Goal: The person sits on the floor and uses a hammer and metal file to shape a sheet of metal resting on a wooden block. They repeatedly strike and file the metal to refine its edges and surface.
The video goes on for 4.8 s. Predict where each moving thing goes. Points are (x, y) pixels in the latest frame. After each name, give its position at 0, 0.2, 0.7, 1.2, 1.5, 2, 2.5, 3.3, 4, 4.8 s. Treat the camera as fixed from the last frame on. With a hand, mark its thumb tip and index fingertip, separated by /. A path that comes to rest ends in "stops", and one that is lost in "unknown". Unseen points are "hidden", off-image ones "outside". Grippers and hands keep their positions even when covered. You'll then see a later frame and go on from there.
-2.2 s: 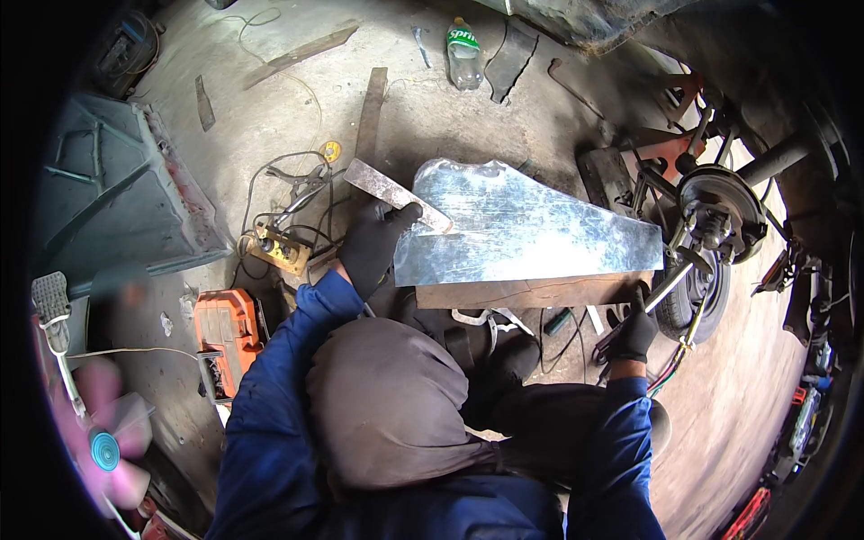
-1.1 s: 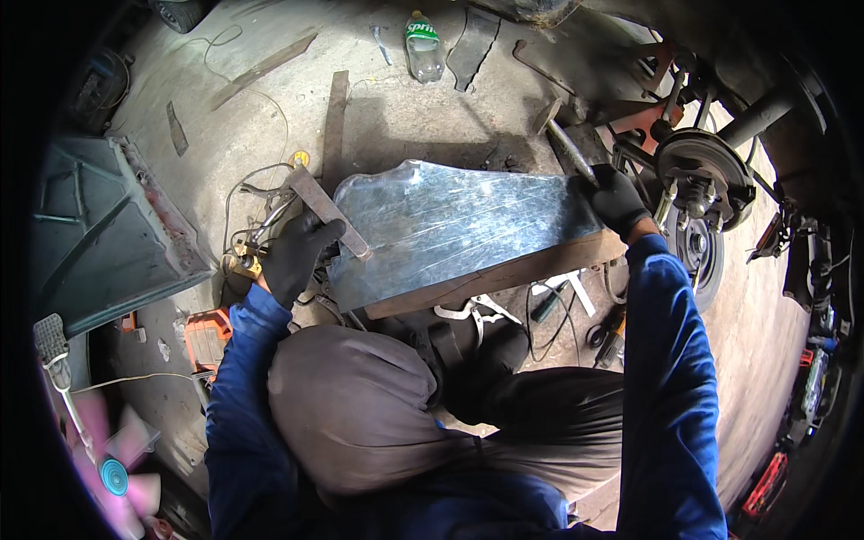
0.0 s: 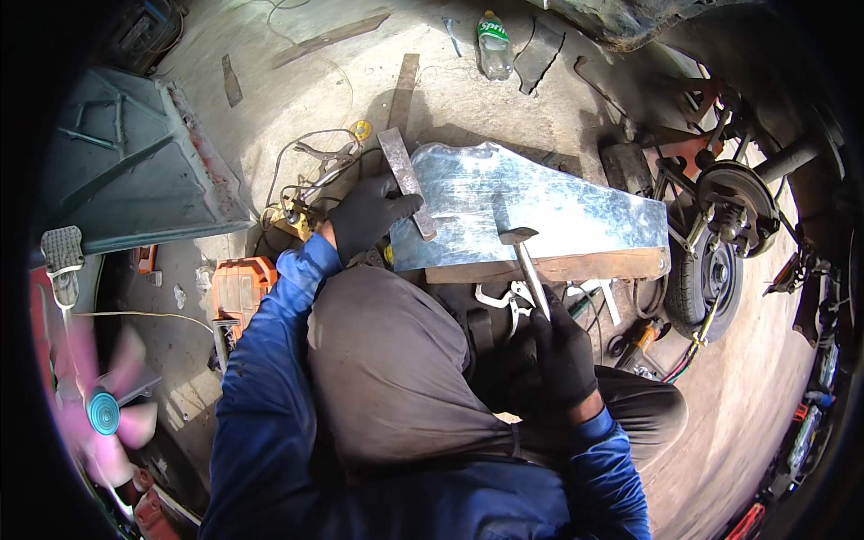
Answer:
flat steel file bar: (406, 185) (406, 176) (435, 186) (464, 183) (449, 182) (392, 182) (394, 202) (438, 184) (483, 189) (483, 180)
steel-handled hammer: (531, 273) (531, 277) (537, 274) (591, 215) (679, 155) (532, 333) (520, 308) (558, 297) (771, 176) (717, 181)
left hand: (420, 203)/(415, 198) (418, 198)/(408, 190) (446, 216)/(438, 198) (460, 207)/(448, 190) (456, 203)/(446, 194) (409, 197)/(408, 196) (411, 220)/(406, 216) (448, 211)/(439, 197) (470, 207)/(462, 192) (477, 206)/(468, 189)
right hand: (535, 323)/(539, 296) (530, 337)/(534, 307) (542, 320)/(540, 301) (605, 290)/(608, 245) (679, 281)/(664, 219) (539, 391)/(543, 347) (531, 355)/(533, 319) (564, 356)/(572, 317) (693, 301)/(705, 224) (674, 273)/(693, 190)

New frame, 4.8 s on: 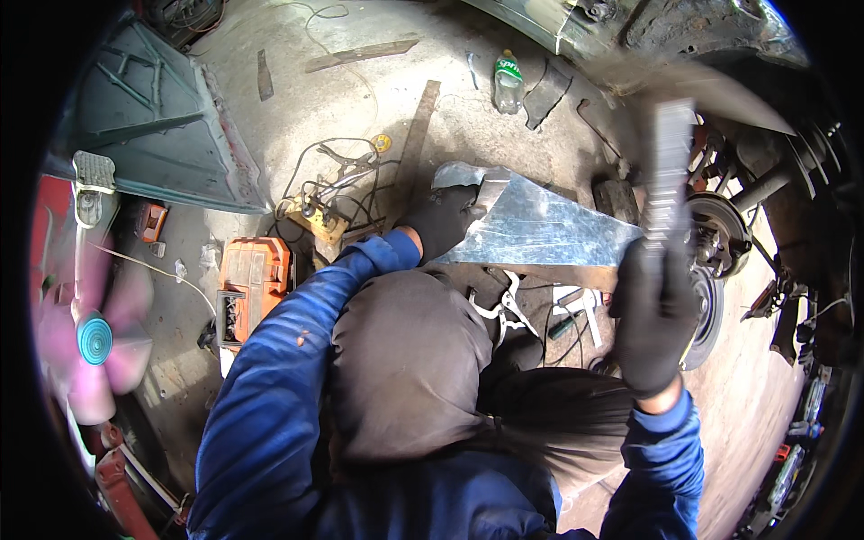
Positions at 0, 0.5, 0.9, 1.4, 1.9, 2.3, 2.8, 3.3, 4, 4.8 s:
flat steel file bar: (489, 194) (477, 193) (479, 191) (499, 198) (493, 196) (485, 197) (501, 206) (509, 204) (515, 201) (508, 198)
steel-handled hammer: (667, 175) (658, 162) (557, 214) (577, 208) (781, 148) (626, 178) (587, 208) (588, 209) (578, 221) (602, 213)
left hand: (482, 215)/(474, 202) (478, 214)/(471, 203) (482, 214)/(473, 204) (490, 214)/(482, 202) (490, 216)/(480, 203) (487, 216)/(479, 209) (491, 221)/(493, 212) (505, 220)/(497, 207) (508, 216)/(501, 205) (507, 217)/(496, 210)
right hand: (638, 241)/(651, 184) (659, 250)/(670, 201) (581, 274)/(589, 232) (593, 265)/(602, 217) (748, 239)/(756, 192) (636, 257)/(645, 214) (608, 267)/(618, 229) (617, 263)/(630, 211) (616, 268)/(629, 221) (614, 281)/(625, 243)

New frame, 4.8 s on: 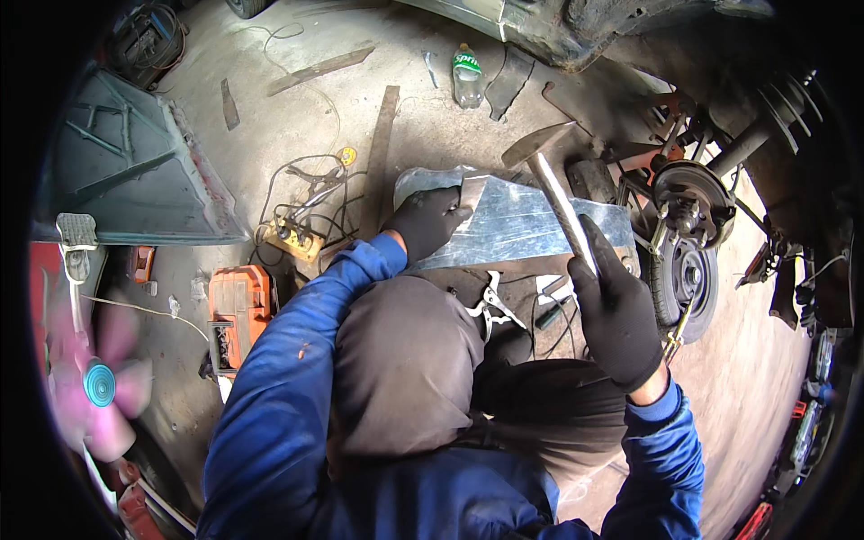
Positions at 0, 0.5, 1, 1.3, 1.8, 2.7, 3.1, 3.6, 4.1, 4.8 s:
flat steel file bar: (470, 196) (481, 197) (464, 192) (487, 199) (450, 127) (464, 193) (488, 195) (478, 197) (482, 198) (488, 201)
steel-handled hammer: (558, 200) (722, 157) (645, 154) (572, 193) (645, 201) (596, 216) (771, 149) (664, 152) (612, 182) (683, 163)
left hand: (470, 215)/(461, 209) (477, 212)/(468, 205) (469, 213)/(461, 207) (484, 216)/(474, 204) (446, 160)/(441, 153) (474, 212)/(465, 207) (486, 209)/(476, 204) (482, 210)/(471, 207) (490, 210)/(477, 209) (496, 214)/(483, 207)
right hand: (577, 270)/(588, 228) (678, 236)/(682, 186) (650, 236)/(654, 191) (584, 255)/(588, 220) (622, 265)/(626, 240) (606, 282)/(615, 245) (740, 244)/(728, 199) (669, 244)/(676, 196) (624, 249)/(633, 201) (680, 242)/(685, 200)

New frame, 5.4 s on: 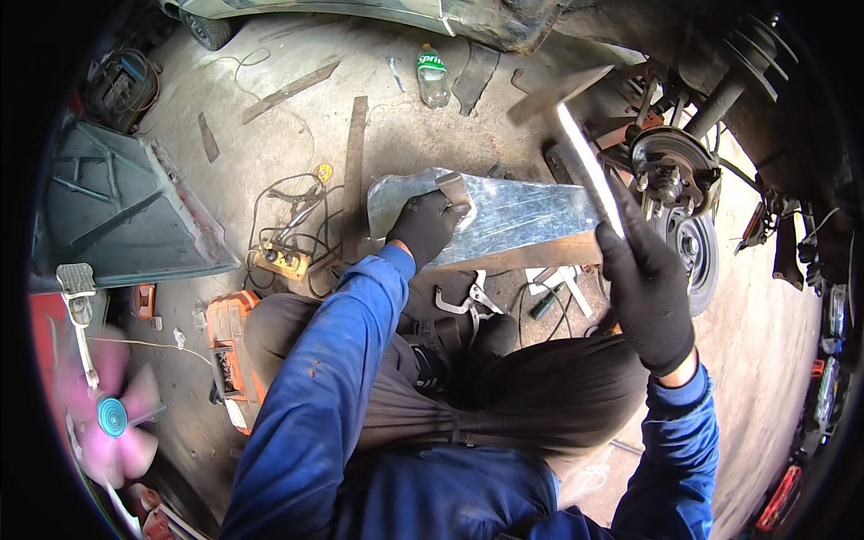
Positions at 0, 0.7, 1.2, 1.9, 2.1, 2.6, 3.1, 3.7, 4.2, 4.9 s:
shiny tapered metal sheet: (479, 216) (479, 216) (479, 216) (479, 216) (478, 219) (473, 225) (445, 233) (457, 226) stops
flat steel file bar: (456, 196) (461, 196) (478, 193) (487, 189) (431, 177) (371, 194) (340, 203) (413, 204) (436, 199) (444, 201)
steel-handled hammer: (585, 162) (596, 158) (572, 184) (575, 181) (584, 186) (612, 179) (578, 199) (562, 195) (560, 181) (548, 170)
left hand: (464, 211)/(452, 208) (469, 208)/(457, 208) (480, 206)/(470, 204) (485, 204)/(471, 199) (442, 200)/(425, 196) (382, 199)/(383, 202) (345, 207)/(349, 209) (421, 222)/(417, 218) (439, 217)/(437, 213) (450, 216)/(438, 211)
right hand: (604, 238)/(610, 190) (613, 227)/(618, 187) (593, 244)/(600, 205) (586, 236)/(591, 216) (590, 235)/(594, 228) (608, 213)/(605, 210) (579, 222)/(589, 207) (570, 241)/(571, 235) (575, 244)/(579, 211) (578, 241)/(583, 191)

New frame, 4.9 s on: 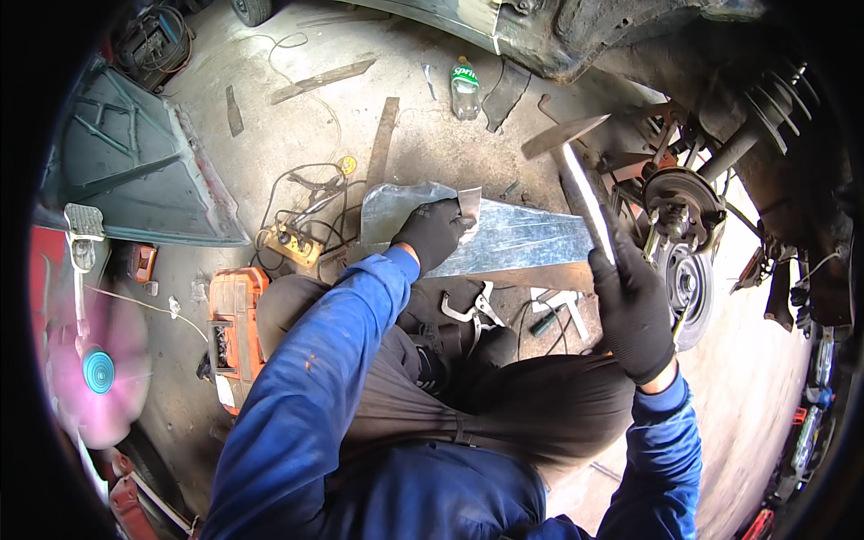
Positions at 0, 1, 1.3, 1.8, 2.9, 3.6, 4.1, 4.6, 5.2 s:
shiny tapered metal sheet: (478, 234) (478, 234) (478, 234) (478, 234) (478, 234) (478, 234) (482, 237) (472, 238) (442, 231)
flat steel file bar: (468, 209) (493, 215) (476, 211) (483, 211) (505, 204) (514, 207) (367, 174) (366, 194) (327, 185)
steel-handled hammer: (581, 193) (565, 220) (600, 191) (571, 207) (567, 220) (578, 219) (616, 220) (596, 218) (558, 222)
left hand: (473, 224)/(461, 218) (491, 226)/(478, 220) (482, 222)/(468, 220) (489, 228)/(476, 221) (501, 218)/(492, 210) (508, 219)/(498, 213) (376, 183)/(376, 184) (368, 192)/(373, 197) (332, 185)/(344, 191)
right hand: (600, 259)/(608, 216) (604, 256)/(610, 218) (619, 260)/(629, 213) (594, 271)/(603, 227) (605, 252)/(612, 216) (596, 269)/(602, 241) (608, 254)/(608, 246) (594, 249)/(595, 247) (561, 251)/(565, 253)

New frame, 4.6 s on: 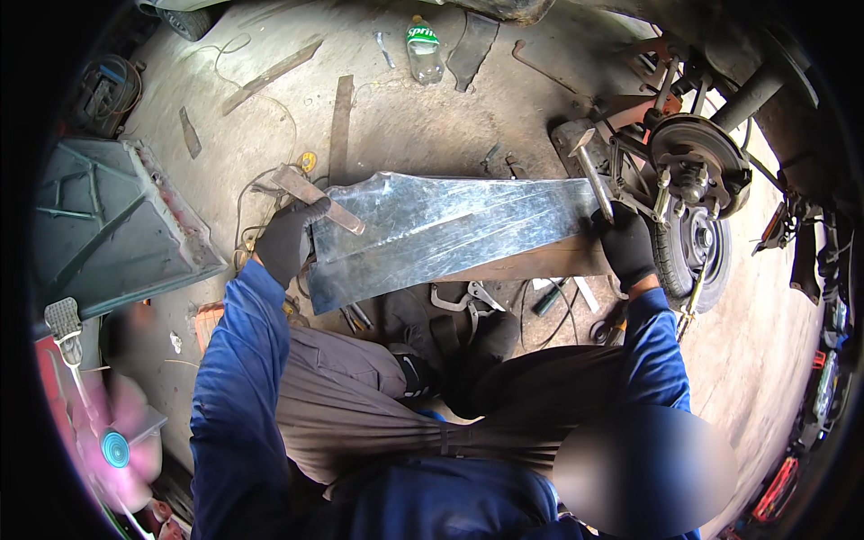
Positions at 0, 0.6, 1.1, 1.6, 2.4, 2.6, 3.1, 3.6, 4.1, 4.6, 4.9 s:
shiny tapered metal sheet: (443, 229) (405, 229) (397, 226) (394, 219) (409, 225) stops
flat steel file bar: (319, 200) (276, 199) (274, 182) (269, 178) (278, 191) (281, 192) (392, 183) (420, 190) (439, 177) (438, 184) (422, 194)
steel-handled hammer: (594, 180) (546, 194) (571, 193) (572, 189) (548, 204) (524, 229) (525, 233) (517, 235) (488, 208) (532, 179) (551, 173)
left hand: (319, 198)/(329, 199) (280, 198)/(297, 199) (280, 178)/(293, 181) (274, 191)/(280, 179) (283, 198)/(291, 198) (285, 192)/(291, 191) (401, 206)/(399, 198) (420, 205)/(414, 195) (430, 201)/(421, 193) (432, 201)/(425, 191) (426, 203)/(418, 197)
right hand: (595, 217)/(596, 214) (552, 231)/(559, 230) (580, 236)/(581, 233) (584, 233)/(584, 226) (554, 244)/(557, 242) (539, 264)/(542, 257) (540, 268)/(540, 253) (534, 276)/(539, 246) (532, 261)/(537, 205) (572, 265)/(575, 173) (587, 263)/(593, 200)

